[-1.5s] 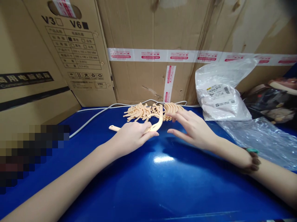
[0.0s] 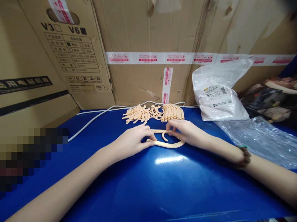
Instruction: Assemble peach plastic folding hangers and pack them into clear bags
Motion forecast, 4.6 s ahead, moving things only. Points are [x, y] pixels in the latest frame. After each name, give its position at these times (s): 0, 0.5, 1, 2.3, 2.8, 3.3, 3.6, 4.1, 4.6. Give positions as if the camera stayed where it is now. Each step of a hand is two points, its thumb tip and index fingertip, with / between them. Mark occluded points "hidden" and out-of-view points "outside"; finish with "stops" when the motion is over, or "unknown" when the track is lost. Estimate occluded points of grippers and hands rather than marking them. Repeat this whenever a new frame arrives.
peach plastic folding hanger: [170, 139] [171, 139] [167, 137] [172, 131] [172, 131] [172, 131] [172, 127] [170, 128] [170, 129]
small peach plastic hanger piece: hidden hidden hidden hidden [137, 102] [148, 112] [149, 131] [152, 135] [153, 138]
left hand: [154, 142]/[155, 144] [154, 142]/[155, 143] [149, 128]/[147, 131] [137, 106]/[134, 104] [140, 98]/[138, 97] [152, 114]/[146, 121] [151, 132]/[145, 141] [153, 136]/[146, 146] [154, 139]/[147, 149]
right hand: [169, 133]/[168, 133] [170, 134]/[165, 133] [168, 133]/[164, 135] [166, 144]/[165, 142] [167, 144]/[164, 141] [167, 143]/[166, 142] [164, 143]/[163, 138] [163, 143]/[162, 141] [163, 144]/[164, 143]

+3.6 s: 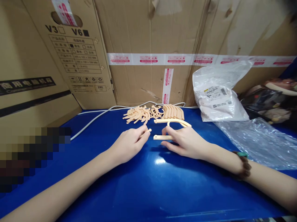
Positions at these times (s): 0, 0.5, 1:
small peach plastic hanger piece: [149, 131] [152, 135] [152, 138]
left hand: [151, 132]/[145, 140] [153, 135]/[146, 145] [153, 139]/[147, 148]

